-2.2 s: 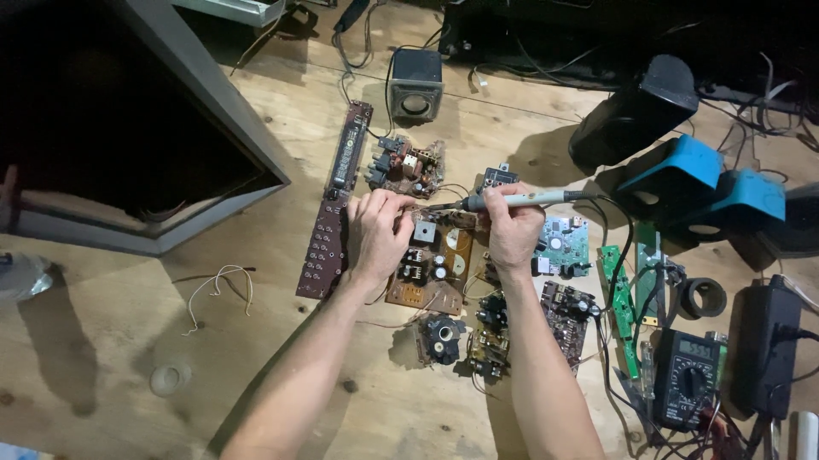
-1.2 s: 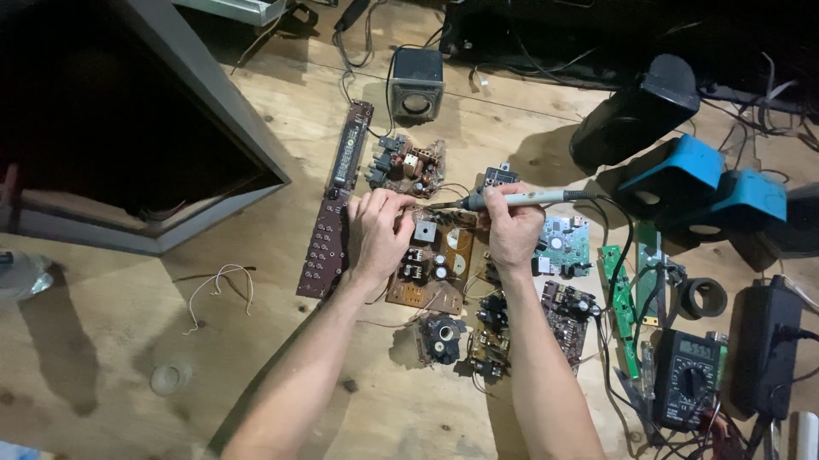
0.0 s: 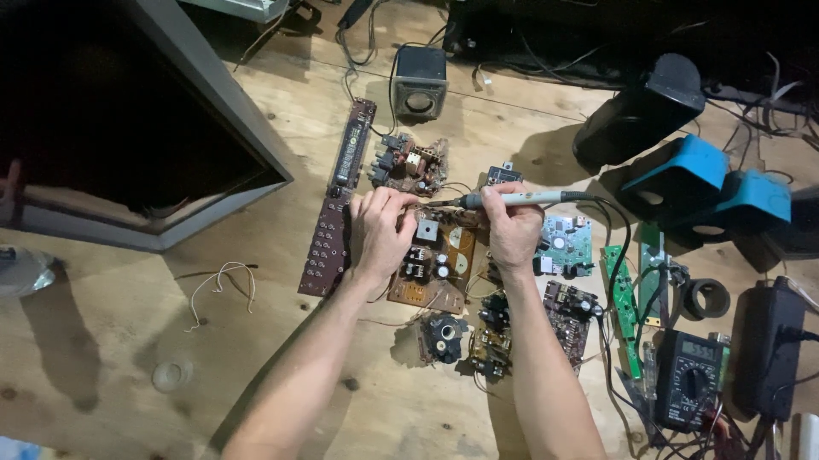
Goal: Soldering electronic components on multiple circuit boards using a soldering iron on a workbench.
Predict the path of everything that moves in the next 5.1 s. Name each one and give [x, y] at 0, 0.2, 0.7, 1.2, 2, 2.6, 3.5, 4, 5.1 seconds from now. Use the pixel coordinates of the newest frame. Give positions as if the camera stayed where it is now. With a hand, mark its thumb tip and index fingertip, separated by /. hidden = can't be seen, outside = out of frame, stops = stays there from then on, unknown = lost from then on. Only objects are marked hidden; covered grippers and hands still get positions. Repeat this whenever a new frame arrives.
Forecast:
light grey soldering iron: [511, 199] [511, 200] [511, 200] [511, 200] [511, 200] [510, 200] [511, 200] [513, 200] [538, 272]
left hand: [410, 215]/[415, 204] [410, 214]/[415, 203] [410, 214]/[415, 204] [410, 214]/[415, 204] [410, 214]/[414, 203] [410, 214]/[415, 204] [410, 213]/[415, 203] [410, 215]/[414, 203] [401, 233]/[404, 227]
right hand: [480, 187]/[479, 192] [482, 188]/[482, 193] [481, 187]/[481, 192] [483, 187]/[480, 192] [483, 188]/[483, 193] [481, 188]/[480, 192] [483, 189]/[479, 194] [484, 189]/[481, 195] [519, 259]/[514, 255]

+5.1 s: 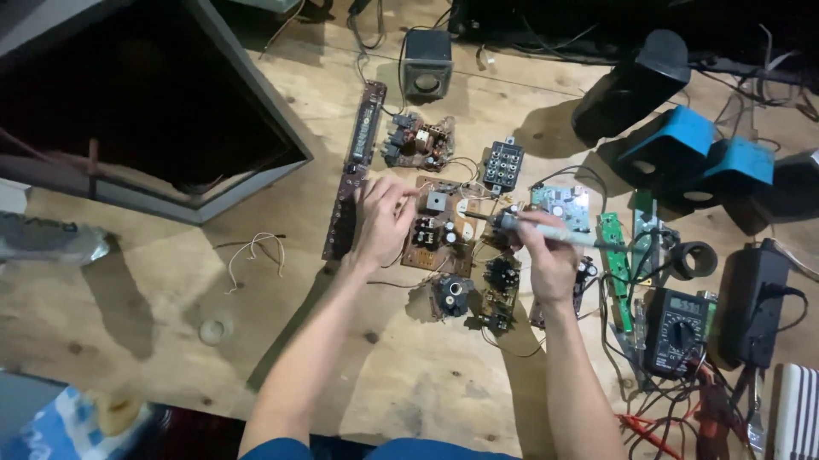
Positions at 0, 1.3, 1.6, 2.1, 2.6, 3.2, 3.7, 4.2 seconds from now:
light grey soldering iron: [537, 230] [523, 278] stops
left hand: [414, 201]/[417, 195] [438, 269]/[433, 265] stops
right hand: [520, 219]/[516, 216] [506, 267]/[507, 263] [512, 268]/[514, 266] [509, 270]/[509, 269] [496, 274]/[498, 267] [505, 271]/[503, 267] [501, 270]/[500, 266] [508, 269]/[506, 265]

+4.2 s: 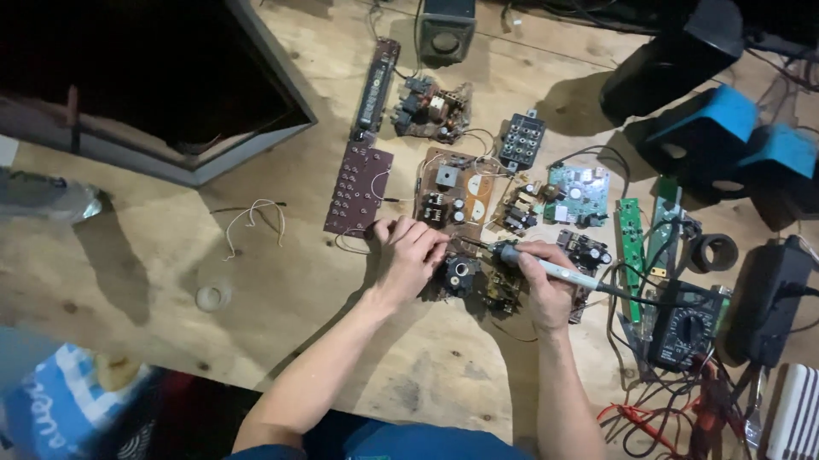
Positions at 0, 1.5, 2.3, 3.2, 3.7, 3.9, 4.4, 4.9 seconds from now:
left hand: [443, 244]/[444, 242] [470, 304]/[467, 254] [433, 230]/[429, 210] stops

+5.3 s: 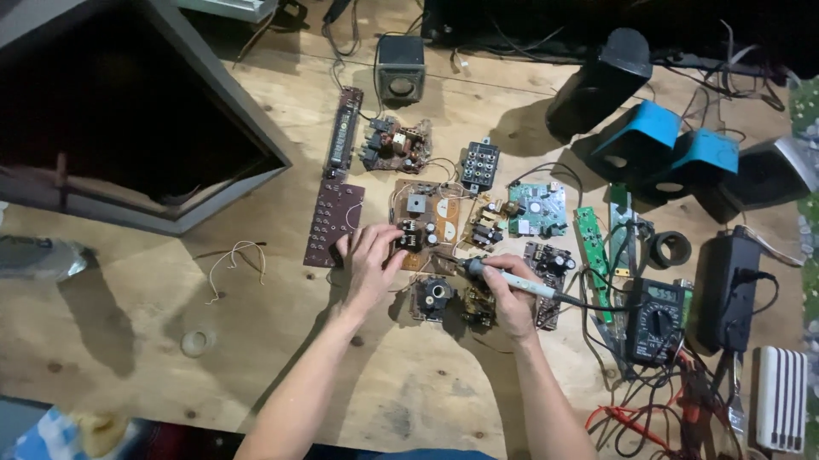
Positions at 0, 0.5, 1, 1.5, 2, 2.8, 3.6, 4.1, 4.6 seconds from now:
light grey soldering iron: [500, 276] [500, 275] [497, 275] [496, 274] [503, 275] [505, 276] [507, 277] [530, 268] [481, 200]
left hand: [407, 252]/[403, 236] [407, 253]/[403, 236] [407, 252]/[403, 236] [407, 252]/[403, 235] [407, 252]/[404, 236] [406, 252]/[403, 235] [407, 253]/[403, 237] [400, 222]/[398, 209] [409, 191]/[407, 185]
right hand: [481, 264]/[481, 259] [480, 265]/[480, 260] [475, 267]/[476, 259] [478, 267]/[478, 259] [485, 262]/[485, 258] [488, 264]/[486, 265] [490, 266]/[488, 267] [513, 253]/[511, 251] [461, 190]/[462, 185]

